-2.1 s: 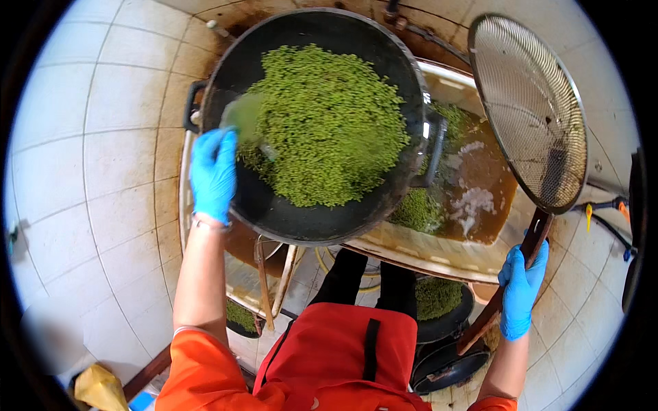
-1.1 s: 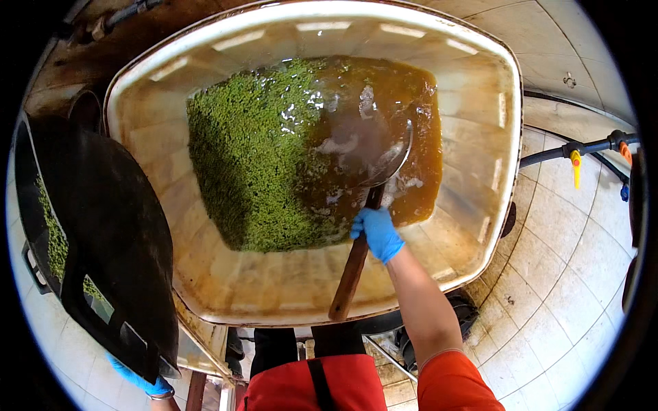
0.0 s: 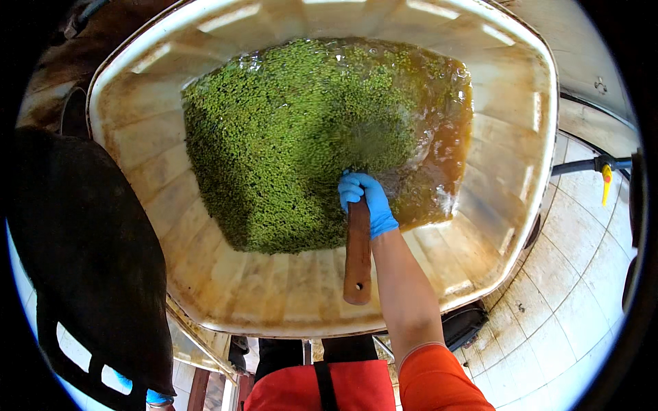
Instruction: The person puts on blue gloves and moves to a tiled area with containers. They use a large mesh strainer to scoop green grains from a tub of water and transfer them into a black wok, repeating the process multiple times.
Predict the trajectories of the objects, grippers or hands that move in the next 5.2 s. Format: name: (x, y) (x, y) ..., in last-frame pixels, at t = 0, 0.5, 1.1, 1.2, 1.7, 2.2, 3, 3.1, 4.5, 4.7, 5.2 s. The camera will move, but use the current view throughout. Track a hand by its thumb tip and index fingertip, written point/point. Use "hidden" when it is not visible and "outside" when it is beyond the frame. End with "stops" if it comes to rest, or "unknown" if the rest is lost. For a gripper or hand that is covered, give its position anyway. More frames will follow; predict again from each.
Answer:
large mesh strainer with wooden handle: (362, 154) (399, 172) hidden hidden (34, 299) (470, 151) (367, 161) (365, 162) (481, 368) outside hidden
clear plastic bag: (102, 332) (105, 327) (115, 351) (120, 360) (133, 365) (147, 352) hidden hidden (139, 342) (140, 348) (88, 356)
left hand: (134, 356)/(120, 341) (118, 350)/(114, 336) (125, 368)/(119, 363) (128, 373)/(122, 367) (134, 370)/(132, 367) (141, 363)/(137, 353) (130, 357)/(131, 348) (129, 357)/(130, 347) (135, 352)/(138, 353) (134, 355)/(137, 354) (108, 374)/(103, 365)
right hand: (353, 175)/(359, 179) (392, 264)/(382, 254) unknown

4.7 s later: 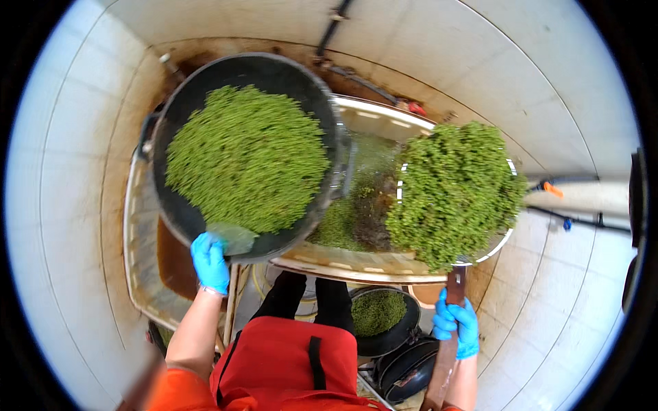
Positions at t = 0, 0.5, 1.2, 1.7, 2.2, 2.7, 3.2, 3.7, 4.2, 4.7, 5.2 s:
large mesh strainer with wooden handle: (455, 214) (383, 142) (282, 117) (465, 185) (427, 219) (382, 215) (395, 190) (409, 193) (429, 214) (434, 159) (310, 122)
clear plastic bag: (232, 239) (170, 218) (169, 231) (212, 218) hidden hidden hidden hidden (179, 226) (154, 230) (161, 218)
left hand: (217, 245)/(219, 247) (176, 246)/(174, 238) (174, 247)/(174, 226) (212, 239)/(209, 225) (180, 254)/(180, 249) (180, 260)/(178, 256) (173, 257)/(172, 252) (173, 244)/(177, 238) (188, 242)/(186, 234) (153, 247)/(161, 232) (161, 233)/(168, 219)
right hand: (453, 305)/(444, 293) (415, 298)/(407, 273) (363, 213)/(364, 190) (467, 245)/(470, 236) (419, 240)/(419, 242) (379, 226)/(383, 229) (389, 211)/(387, 209) (402, 233)/(396, 228) (423, 277)/(417, 271) (452, 302)/(443, 284) (358, 235)/(358, 222)

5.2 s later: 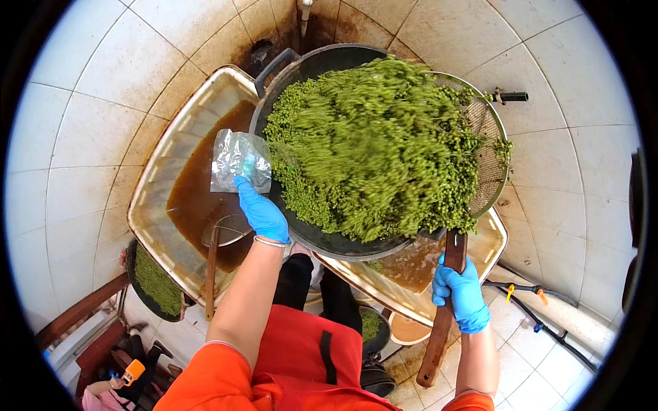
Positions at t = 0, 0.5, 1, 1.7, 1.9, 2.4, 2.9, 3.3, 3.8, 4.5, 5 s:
large mesh strainer with wooden handle: (447, 170) (451, 122) (426, 137) (452, 256) (434, 272) (404, 263) (423, 238) (445, 238) (450, 261) (489, 264) (483, 254)
clear plastic bag: (241, 161) (243, 163) (299, 218) (273, 230) hidden hidden hidden (263, 227) (284, 216) (321, 229) (274, 248)
left hand: (238, 178)/(244, 164) (239, 181)/(247, 168) (296, 238)/(297, 215) (256, 232)/(255, 223) (241, 232)/(237, 222) (247, 230)/(233, 219) (248, 223)/(229, 208) (256, 214)/(237, 196) (274, 216)/(269, 206) (315, 242)/(315, 251) (270, 251)/(247, 236)
right hand: (440, 270)/(443, 261) (463, 237)/(467, 222) (449, 239)/(452, 226) (441, 284)/(441, 286) (419, 291)/(419, 292) (396, 272)/(398, 275) (418, 247)/(419, 250) (427, 265)/(425, 260) (427, 305)/(425, 299) (477, 323)/(465, 316) (479, 317)/(470, 311)

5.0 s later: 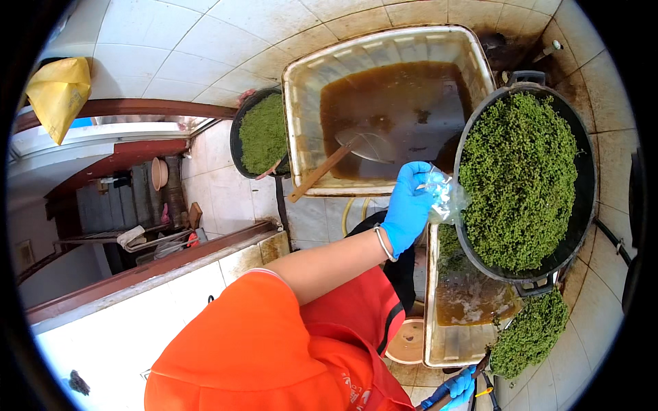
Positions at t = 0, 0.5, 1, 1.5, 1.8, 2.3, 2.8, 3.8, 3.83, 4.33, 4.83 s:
large mesh strainer with wooden handle: (524, 339) (518, 347) (529, 354) (565, 264) (576, 238) (586, 250) (532, 344) (468, 282) (470, 280) (496, 285) (495, 306)
clear plastic bag: (443, 196) (442, 208) hidden hidden hidden hidden (462, 175) hidden hidden hidden hidden
left hand: (434, 195)/(429, 168) (422, 189)/(437, 176) (450, 172)/(439, 166) (455, 176)/(445, 157) (452, 179)/(438, 160) (451, 175)/(438, 156) (477, 223)/(472, 216) (425, 189)/(424, 180) (426, 189)/(426, 179) (427, 184)/(431, 172) (441, 176)/(438, 165)
right hand: (478, 381)/(479, 371) (466, 385)/(468, 372) (465, 400)/(470, 385) (507, 341)/(510, 332) (521, 324)/(527, 315) (529, 336)/(538, 328) (483, 368)/(486, 367) (457, 282)/(456, 285) (460, 279)/(459, 283) (477, 285)/(476, 286) (465, 312)/(467, 310)

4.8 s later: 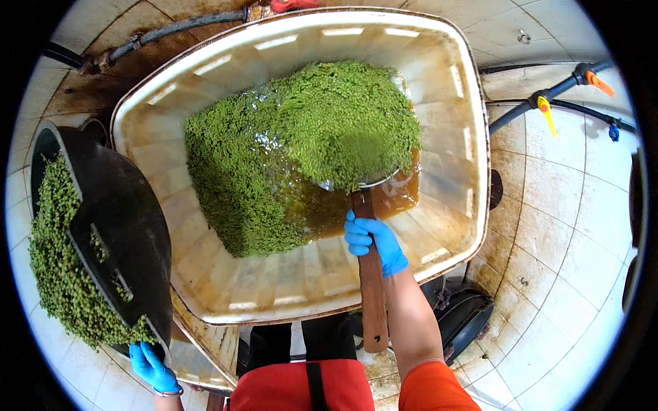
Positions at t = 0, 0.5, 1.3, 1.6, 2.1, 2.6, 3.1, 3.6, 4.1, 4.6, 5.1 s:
large mesh strainer with wooden handle: (352, 144) (384, 201) (251, 226) hidden (53, 184) (58, 211) (32, 153) outside (421, 141) (381, 178) (324, 162)
left hand: (145, 346)/(142, 341) (152, 331)/(157, 344) (155, 342)/(151, 342) (106, 346)/(91, 338) (42, 278)/(47, 259) (74, 327)/(57, 311) (66, 301)/(53, 275) (93, 365)/(72, 351) (194, 342)/(177, 334) (191, 375)/(181, 373) (177, 378)/(164, 377)
right hand: (360, 221)/(357, 217) (399, 331)/(386, 319) outside outside (105, 271)/(89, 239) (103, 295)/(79, 259) (114, 321)/(100, 301) (397, 325)/(403, 288) (423, 190)/(427, 192) (374, 217)/(379, 218) (318, 185)/(320, 185)

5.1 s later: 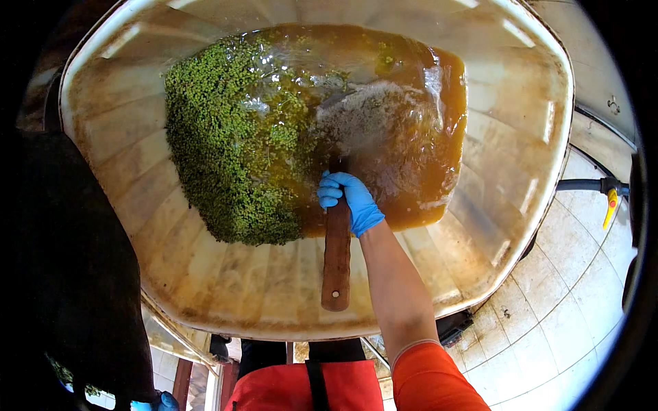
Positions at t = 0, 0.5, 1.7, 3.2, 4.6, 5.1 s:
large mesh strainer with wooden handle: (344, 149) (368, 132) (363, 282) (426, 239) stops
wet clear plastic bag with green residue: hidden (389, 59) (272, 300) (320, 306) (279, 276) (286, 265)
left hand: (158, 382)/(145, 381) (163, 374)/(135, 367) (285, 334)/(260, 318) (270, 283)/(294, 270) (246, 304)/(236, 314) (255, 278)/(245, 285)
right hand: (330, 175)/(333, 177) (355, 224)/(350, 218) (345, 365)/(351, 361) (367, 363)/(355, 357) (332, 299)/(337, 293) (309, 286)/(311, 281)

